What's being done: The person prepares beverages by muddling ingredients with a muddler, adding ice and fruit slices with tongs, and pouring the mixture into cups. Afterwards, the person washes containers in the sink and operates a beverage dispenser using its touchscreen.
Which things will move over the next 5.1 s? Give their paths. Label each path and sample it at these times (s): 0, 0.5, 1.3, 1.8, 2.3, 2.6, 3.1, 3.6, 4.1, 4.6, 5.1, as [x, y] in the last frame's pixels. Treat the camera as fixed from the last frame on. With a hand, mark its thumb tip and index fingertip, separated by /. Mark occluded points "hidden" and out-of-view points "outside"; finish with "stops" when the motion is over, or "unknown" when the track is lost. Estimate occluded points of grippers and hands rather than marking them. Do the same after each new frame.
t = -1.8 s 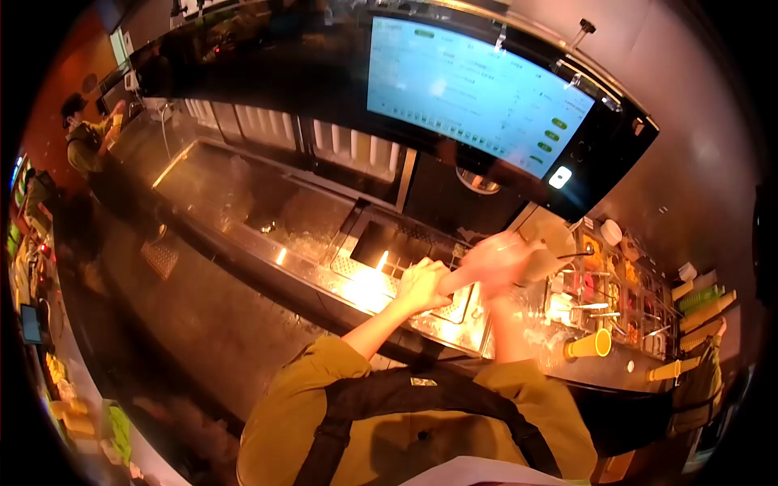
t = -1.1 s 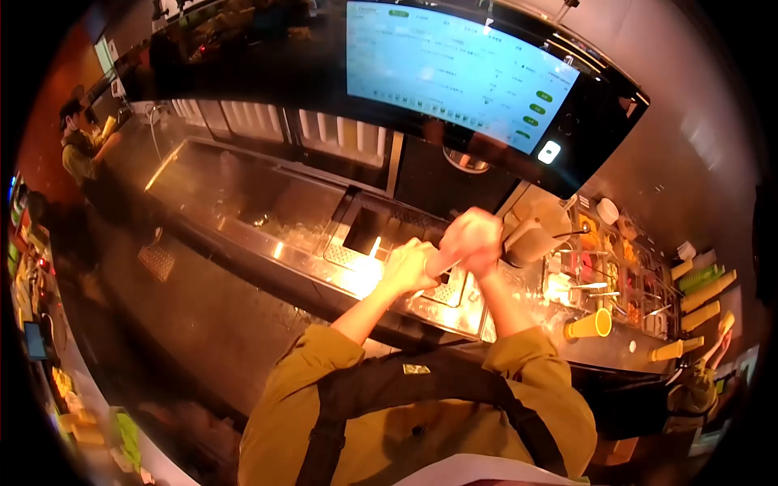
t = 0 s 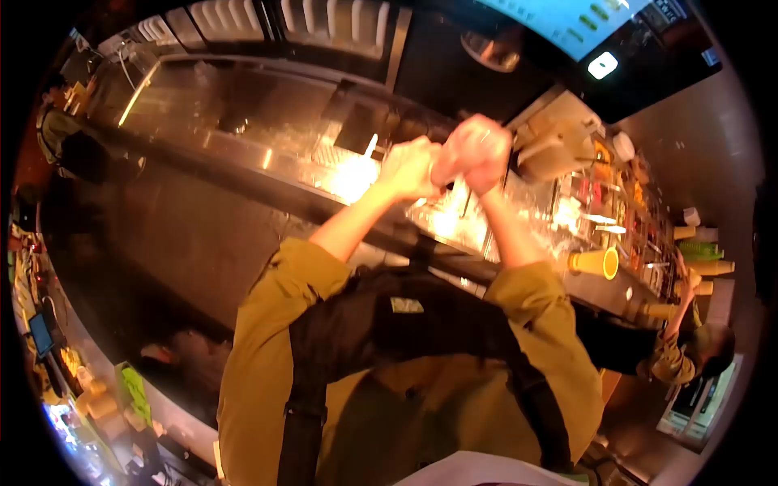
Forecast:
long translucent white muddler: [447, 164] [444, 171] [445, 161] [552, 125] [507, 189] [496, 189] stops
clear plastic shaker cup: [416, 194] [421, 192] [417, 188] [438, 120] [454, 100] [459, 98] [458, 101] [456, 100] [453, 106] [444, 107] [444, 107]
yellow paper cup: [594, 262] [594, 262] [594, 262] [594, 262] [594, 262] [594, 262] [594, 262] [595, 264] [608, 265] [561, 212] [389, 178]
left hand: [438, 195]/[438, 167] [436, 193]/[439, 168] [441, 205]/[438, 159] [459, 112]/[425, 52] [484, 89]/[466, 42] [481, 93]/[460, 36] [472, 103]/[462, 54] [468, 105]/[455, 52] [463, 113]/[451, 59] [438, 114]/[424, 76] [388, 173]/[362, 163]
right hand: [549, 136]/[484, 113] [511, 139]/[473, 135] [617, 147]/[557, 125] [564, 60]/[614, 28] [496, 188]/[499, 182] [470, 237]/[460, 230] [527, 252]/[528, 256] [579, 261]/[595, 267] [588, 263]/[600, 260] [540, 232]/[545, 206] [399, 216]/[422, 158]

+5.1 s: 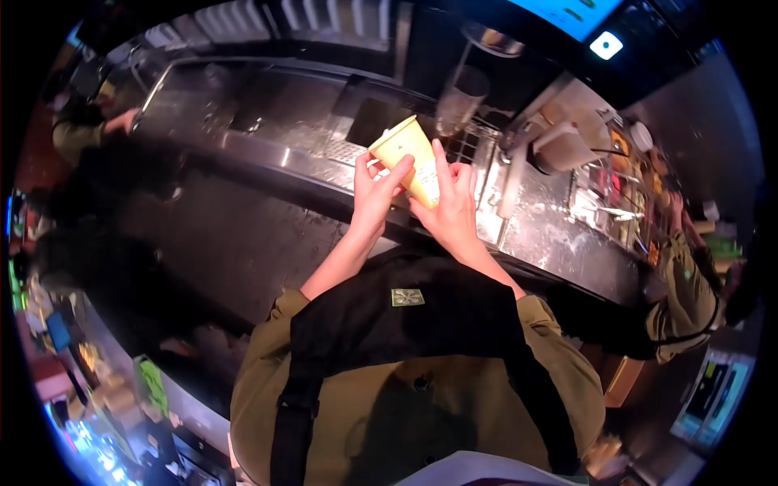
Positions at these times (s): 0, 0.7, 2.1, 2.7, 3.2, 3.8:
clear plastic shaker cup: [459, 100] [465, 100] [159, 78] stops
yellow paper cup: [408, 162] [281, 131] [134, 110] [135, 95] stops
metal ice scoop: hidden hidden hidden [249, 114] [252, 119] [168, 62]
left hand: [408, 157]/[384, 150] [278, 121]/[273, 122] [142, 106]/[133, 112] [154, 73]/[140, 68] [146, 71]/[138, 73] [143, 162]/[144, 167]
right hand: [419, 199]/[438, 143] [444, 110]/[475, 103] [194, 95]/[200, 91] [257, 119]/[263, 117] [266, 118]/[276, 113] [181, 57]/[193, 55]

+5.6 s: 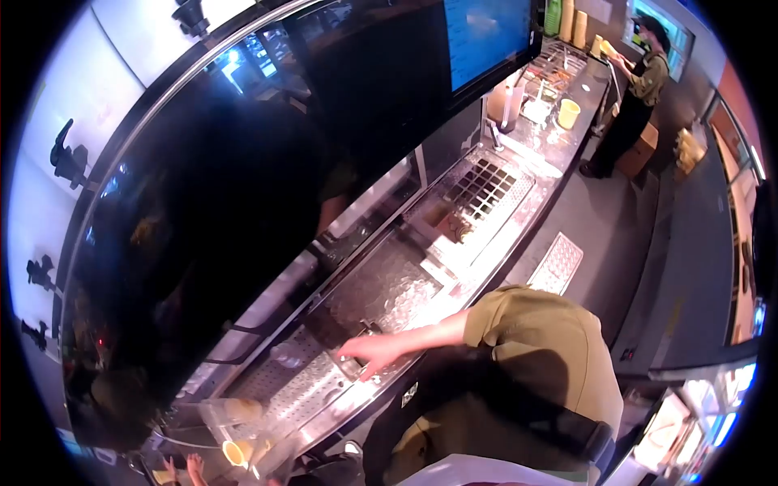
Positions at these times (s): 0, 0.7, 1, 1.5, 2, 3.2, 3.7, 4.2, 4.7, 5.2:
metal ice scoop: [368, 329] [368, 329] [368, 329] hidden hidden [362, 309] [339, 315] [360, 341] hidden hidden
clear plastic shaker cup: hidden [284, 414] [277, 413] [372, 337] [326, 376] [363, 400] [344, 347] [379, 372] [535, 154] [559, 69]
clear domed shaker lid: hidden [272, 406] [262, 409] [323, 400] [296, 410] hidden hidden hidden hidden hidden
left hand: outside [291, 396]/[262, 420] [288, 399]/[255, 420] [338, 385]/[319, 398] [358, 378]/[300, 380] [373, 376]/[335, 384] [359, 334]/[323, 324] [393, 380]/[333, 393] [549, 185]/[501, 147] [565, 73]/[539, 59]
right hand: [360, 380]/[336, 358] [513, 281]/[512, 280] [511, 281]/[510, 282] [386, 323]/[361, 290] [338, 377]/[294, 362] [370, 296]/[381, 292] [345, 297]/[350, 275] [376, 346]/[375, 346] [546, 185]/[541, 184] [576, 79]/[574, 76]

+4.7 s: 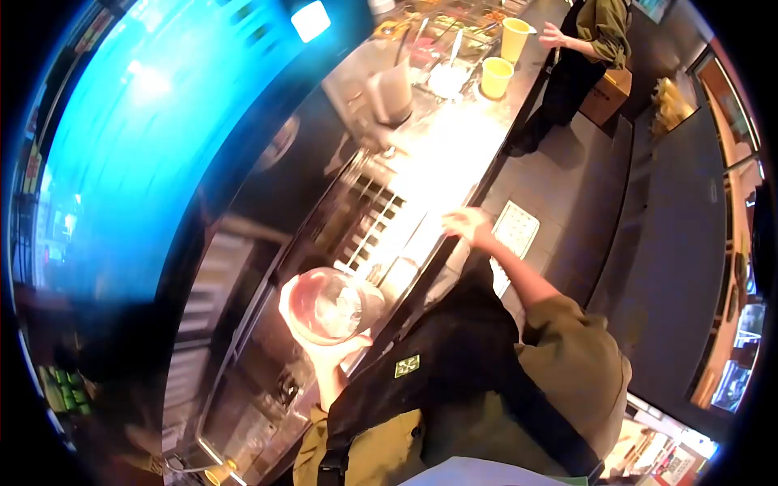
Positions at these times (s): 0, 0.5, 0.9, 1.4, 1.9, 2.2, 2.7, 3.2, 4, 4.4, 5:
clear plastic shaker cup: [334, 305] [467, 21] [472, 7] [474, 6] [477, 3] [476, 2] outside outside stops
metal tongs: hidden [489, 19] [480, 27] [497, 25] [501, 12] outside [490, 25] outside outside [484, 15] [496, 17]
green-rimmed fruit slices: hidden hidden hidden hidden [480, 16] [478, 0] [476, 2] outside stops
left hand: [373, 338]/[291, 281] [479, 24]/[431, 7] [481, 4]/outside [490, 10]/[454, 1] [495, 7]/outside [493, 8]/outside [488, 4]/outside outside stops
right hand: [443, 222]/[438, 217] [513, 20]/[511, 15] [495, 31]/[491, 29] [503, 24]/[505, 25] [511, 10]/[510, 13] outside [496, 27]/[500, 27] outside outside [487, 17]/[485, 15] [498, 15]/[492, 13]

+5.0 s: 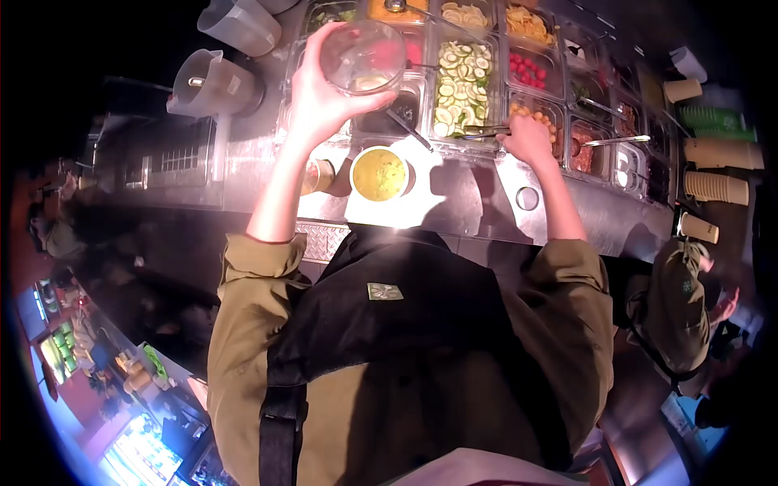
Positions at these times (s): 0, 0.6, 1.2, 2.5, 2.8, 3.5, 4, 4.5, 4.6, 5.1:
long translucent white muddler: hidden hidden hidden [190, 115] [197, 148] [227, 156] [221, 150] [239, 151] [225, 158] [183, 169]
clear plastic shaker cup: [363, 61] [315, 72] [243, 121] [142, 197] [146, 200] stops
metal tongs: [484, 131] [515, 68] [473, 127] hidden hidden hidden hidden hidden hidden hidden
left hand: [390, 94]/[345, 25] [355, 82]/[332, 39] [259, 131]/[204, 78] [152, 204]/[129, 179] [149, 210]/[142, 184] [149, 210]/[146, 196] [146, 209]/[147, 193] [149, 215]/[150, 197] stops
right hand: [502, 134]/[508, 122] [548, 90]/[549, 76] [489, 134]/[502, 123] [43, 212]/[45, 207] [93, 203]/[98, 199] [100, 190]/[106, 184] [102, 195]/[112, 185] [120, 177]/[122, 167] [117, 191]/[119, 182] [82, 229]/[90, 219]

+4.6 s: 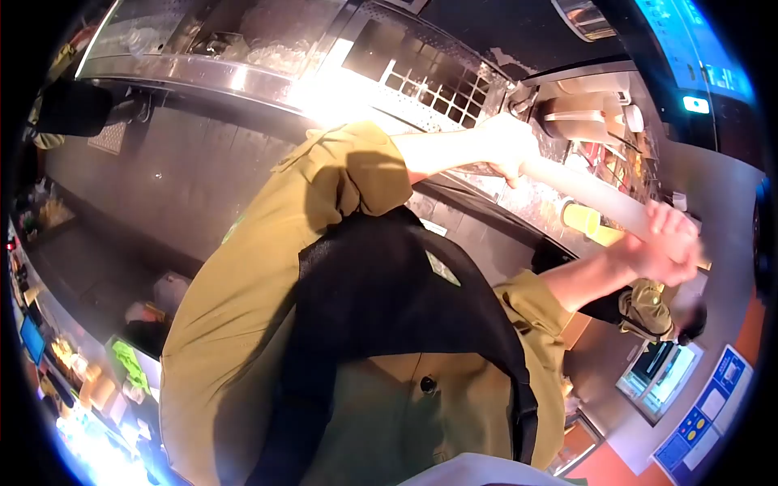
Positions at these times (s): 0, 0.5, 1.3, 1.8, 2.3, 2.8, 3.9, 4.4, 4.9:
long translucent white muddler: [596, 198] [566, 178] [544, 167] [541, 162] [601, 202] [554, 167] [648, 166] [602, 139] [525, 142]
clear plastic shaker cup: [489, 163] [487, 162] [489, 160] [482, 160] [483, 159] [489, 161] [504, 42] [529, 44] [519, 41]
left hand: [508, 184]/[515, 158] [505, 185]/[510, 160] [500, 182]/[511, 156] [503, 182]/[511, 156] [506, 184]/[514, 159] [508, 194]/[518, 161] [537, 28]/outside [555, 44]/[557, 4] [541, 41]/outside
right hand: [591, 164]/[587, 150] [638, 219]/[616, 193] [626, 201]/[609, 173] [633, 200]/[616, 183] [708, 272]/[683, 237] [599, 197]/[581, 176] unknown

